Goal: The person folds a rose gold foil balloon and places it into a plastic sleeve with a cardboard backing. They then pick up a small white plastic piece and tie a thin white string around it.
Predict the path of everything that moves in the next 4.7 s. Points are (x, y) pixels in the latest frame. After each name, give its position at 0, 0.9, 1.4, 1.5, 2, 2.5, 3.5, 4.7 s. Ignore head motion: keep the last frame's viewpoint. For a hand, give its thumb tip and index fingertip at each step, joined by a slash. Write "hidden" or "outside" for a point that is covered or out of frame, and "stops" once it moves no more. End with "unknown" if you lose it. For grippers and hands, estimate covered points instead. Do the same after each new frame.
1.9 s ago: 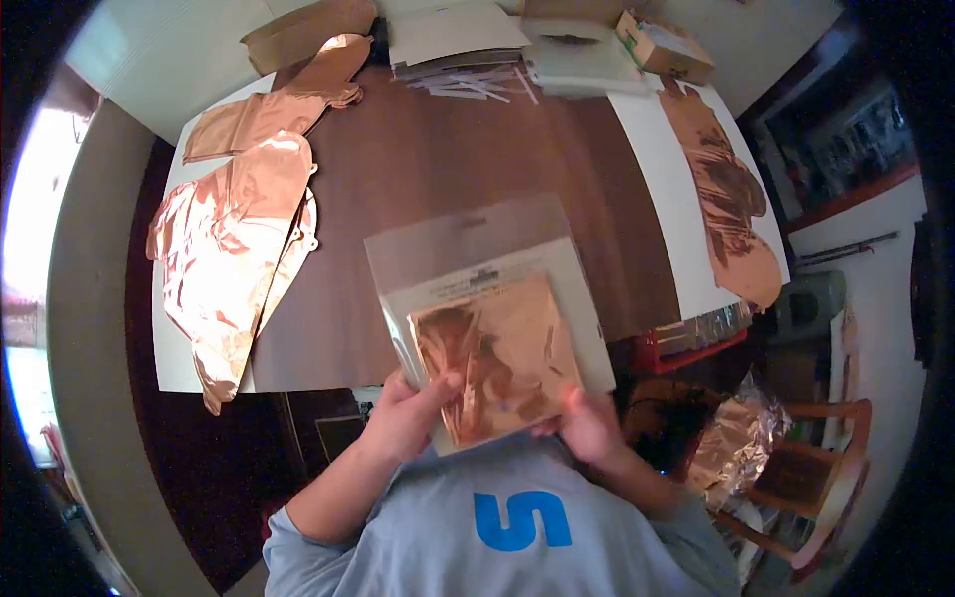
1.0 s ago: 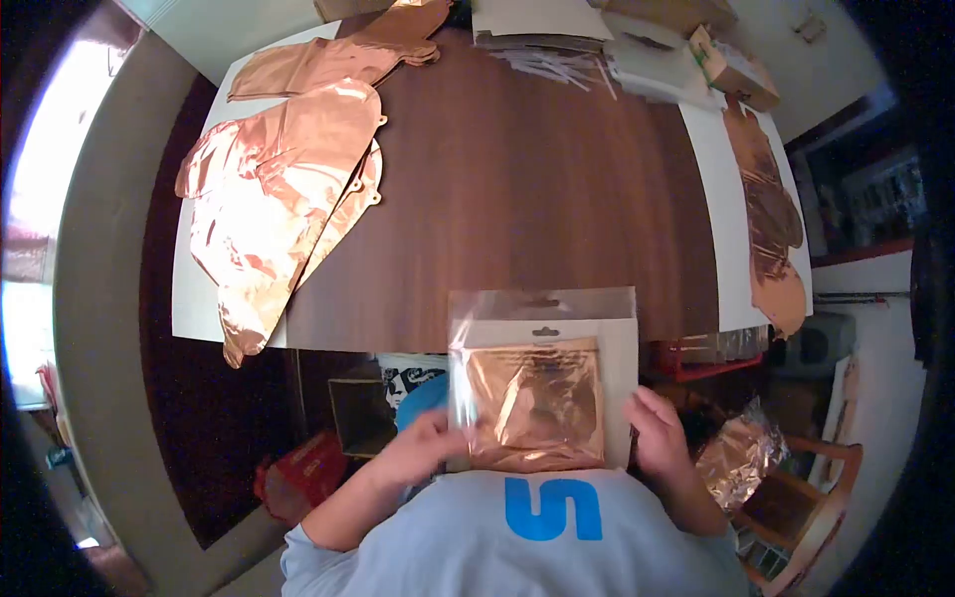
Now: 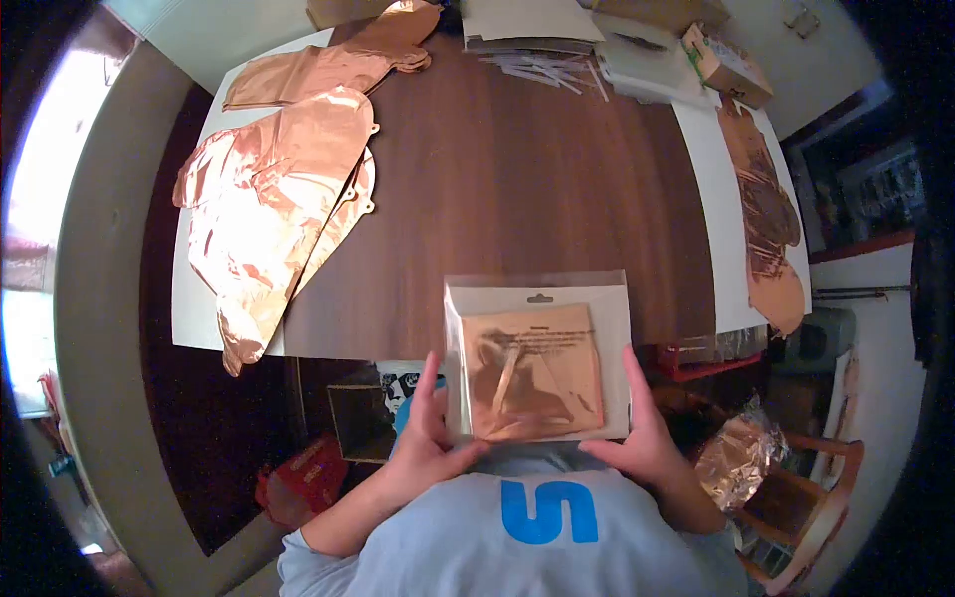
clear sleeve with folded rose gold balloon and card backing: (537, 363) (548, 312) (550, 298) (552, 298) (556, 293) (551, 292) (554, 285) (555, 300)
left hand: (488, 455)/(435, 354) (489, 413)/(460, 336) (526, 380)/(520, 296) (554, 337)/(538, 249) (592, 291)/(563, 205) (511, 366)/(503, 312) (503, 367)/(496, 317) (581, 298)/(561, 237)
right hand: (584, 447)/(626, 351) (604, 395)/(639, 328) (587, 377)/(607, 320) (588, 375)/(607, 319) (590, 374)/(607, 321) (587, 367)/(603, 321) (613, 378)/(635, 357) (572, 373)/(544, 374)

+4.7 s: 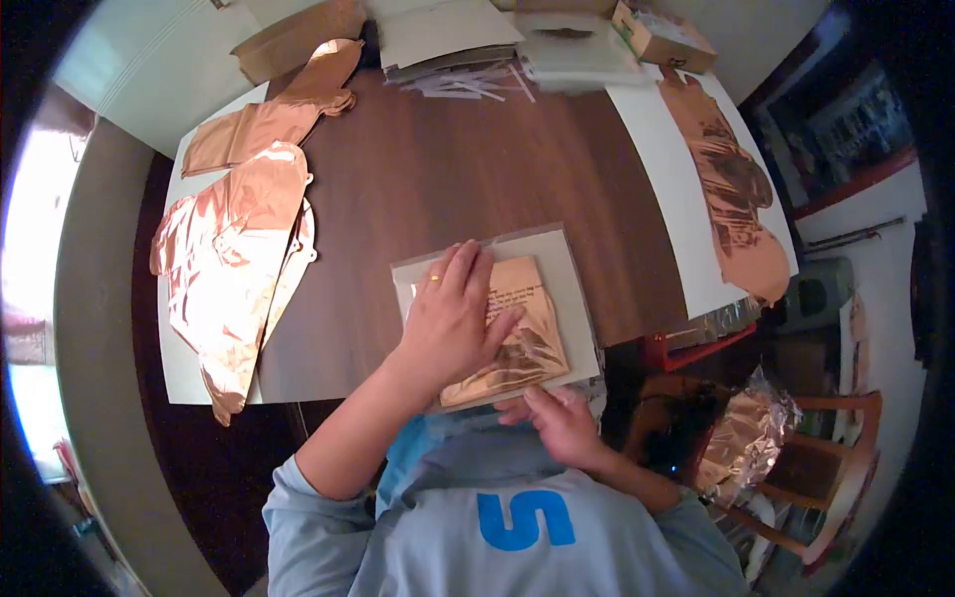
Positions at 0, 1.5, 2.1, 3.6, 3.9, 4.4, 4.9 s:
clear sleeve with folded rose gold balloon and card backing: (497, 318) (477, 308) (472, 297) (471, 285) (468, 285) (468, 284) (458, 273)
left hand: (519, 313)/(489, 255) (473, 397)/(457, 323) (465, 387)/(445, 302) (452, 353)/(457, 332) (460, 359)/(459, 332) (453, 387)/(462, 349) (503, 357)/(489, 292)
right hand: (530, 387)/(505, 391) (515, 382)/(502, 390) (518, 389)/(511, 412) (479, 385)/(490, 336) (531, 392)/(535, 366) (532, 380)/(523, 332) (535, 333)/(524, 287)

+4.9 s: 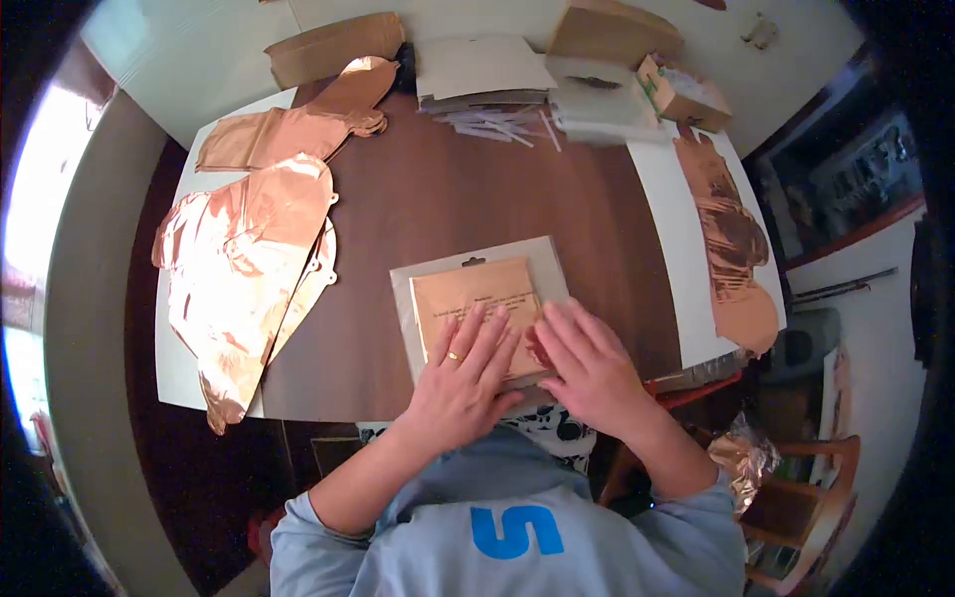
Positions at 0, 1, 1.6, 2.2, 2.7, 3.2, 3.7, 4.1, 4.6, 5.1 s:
clear sleeve with folded rose gold balloon and card backing: (482, 315) (485, 311) (491, 322) (488, 326) (489, 317) (494, 321) (491, 325) (501, 331) (496, 324) (489, 320)
white plastic straw: (551, 130) (567, 137) (585, 372) (559, 347) (555, 340) hidden hidden hidden hidden hidden
left hand: (516, 396)/(511, 336) (509, 392)/(517, 348) (500, 398)/(507, 376) (493, 398)/(502, 383) (497, 398)/(503, 379) (496, 400)/(505, 378) (490, 401)/(503, 381) (490, 400)/(506, 379) (520, 425)/(536, 391) (511, 436)/(521, 423)
right hand: (547, 376)/(543, 334) (577, 168)/(588, 168) (584, 421)/(590, 422) (561, 381)/(573, 370) (562, 378)/(569, 367) (581, 405)/(589, 394) (584, 402)/(589, 396) (565, 443)/(569, 435) (563, 427)/(568, 419) (566, 415)/(573, 409)

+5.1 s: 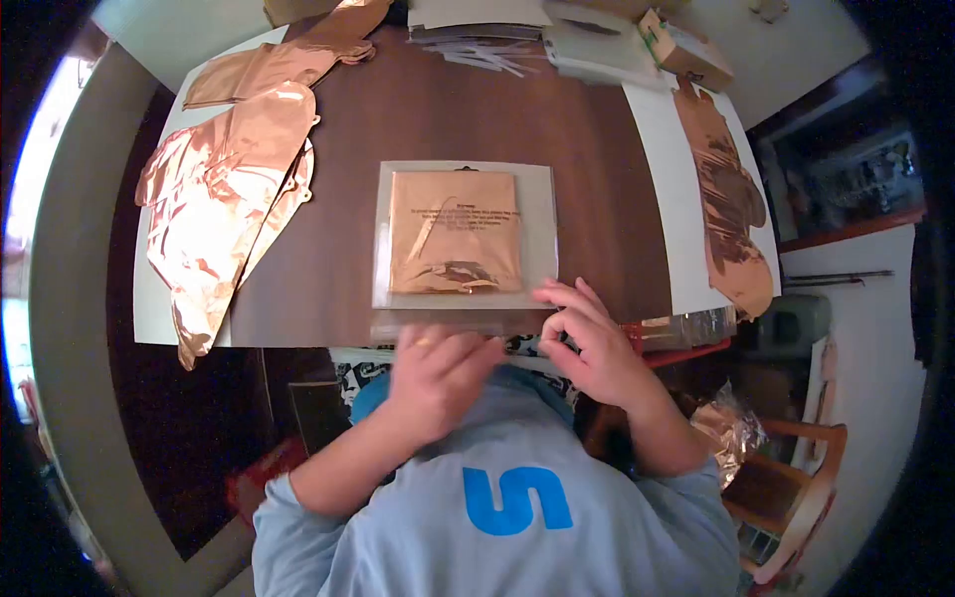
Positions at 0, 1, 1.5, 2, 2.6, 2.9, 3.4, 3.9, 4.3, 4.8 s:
clear sleeve with folded rose gold balloon and card backing: (466, 236) (461, 238) (467, 244) (477, 260) (470, 249) (475, 306) (658, 354) (662, 232) (695, 405) (686, 337)
left hand: (485, 364)/(495, 348) (315, 451)/(308, 450) (340, 416)/(330, 392) (410, 345)/(406, 341) (451, 363)/(486, 310) (432, 381)/(459, 348) (498, 419)/(533, 416) (480, 365)/(500, 346) (454, 382)/(472, 372) (381, 368)/(388, 361)
right hand: (547, 346)/(554, 340) (553, 344)/(561, 335) (547, 353)/(536, 308) (548, 333)/(555, 323) (546, 308)/(560, 257) (602, 350)/(616, 309) (723, 381)/(720, 384) (730, 268)/(731, 279) (731, 402)/(733, 393) (683, 312)/(684, 312)

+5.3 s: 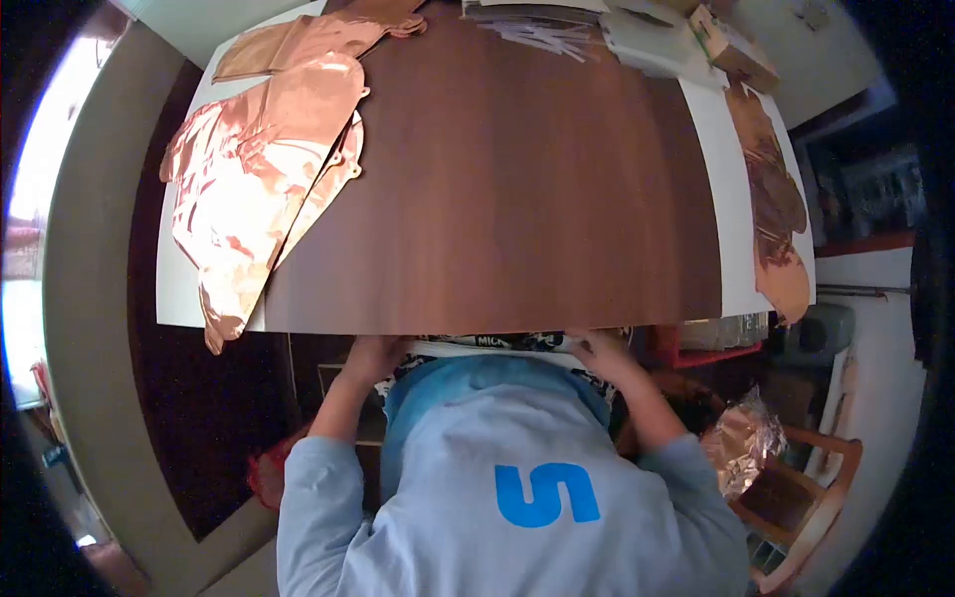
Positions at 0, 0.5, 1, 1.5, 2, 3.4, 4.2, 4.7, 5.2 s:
thin white string: hidden hidden (471, 351) hidden hidden hidden (524, 342) (507, 324) (505, 330)
left hand: (407, 343)/(407, 324) (455, 357)/(450, 346) (458, 366)/(455, 364) (456, 343)/(452, 340) (459, 341)/(462, 332) (480, 381)/(491, 381) (489, 361)/(513, 348) (478, 351)/(500, 344) (478, 340)/(505, 322)
right hand: (568, 347)/(572, 333) (486, 353)/(490, 351) (489, 357)/(491, 354) (484, 352)/(485, 348) (476, 344)/(480, 339) (525, 460)/(531, 442) (525, 387)/(533, 378) (523, 400)/(525, 392) (518, 404)/(525, 399)

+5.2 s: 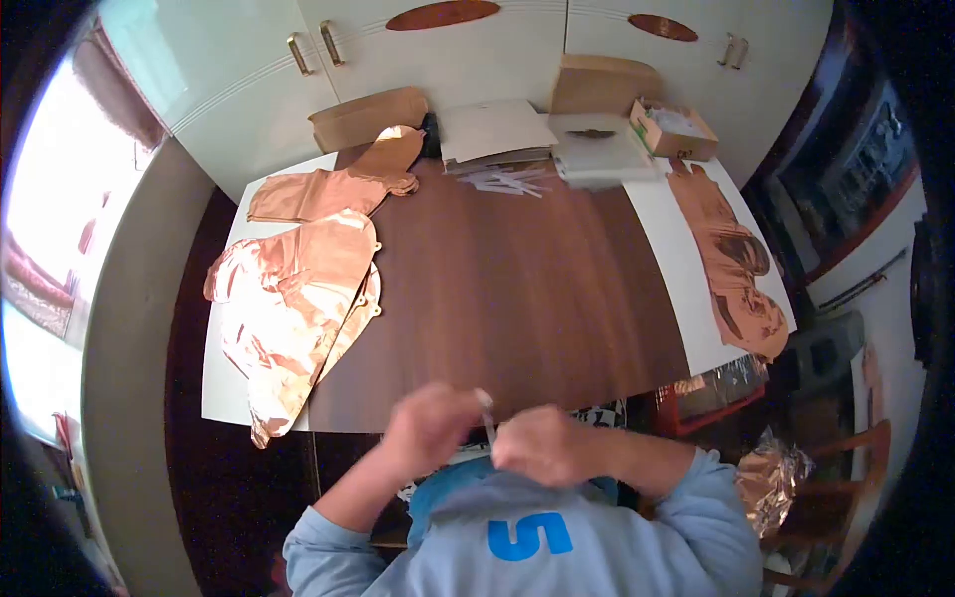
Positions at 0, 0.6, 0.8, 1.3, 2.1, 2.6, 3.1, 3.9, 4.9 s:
thin white string: (486, 409) (528, 441) (519, 430) (496, 402) (498, 406) (463, 378) (499, 401) (494, 395) hidden
left hand: (471, 419)/(487, 404) (518, 469)/(533, 465) (489, 439)/(505, 429) (484, 429)/(495, 419) (491, 418)/(504, 412) (469, 397)/(479, 393) (495, 410)/(507, 405) (493, 416)/(501, 402) (514, 445)/(518, 445)
right hand: (500, 456)/(506, 453) (515, 394)/(524, 392) (502, 449)/(510, 447) (505, 448)/(512, 448) (507, 424)/(513, 421) (497, 445)/(499, 442) (503, 388)/(509, 389) (497, 403)/(513, 400) (523, 452)/(525, 433)

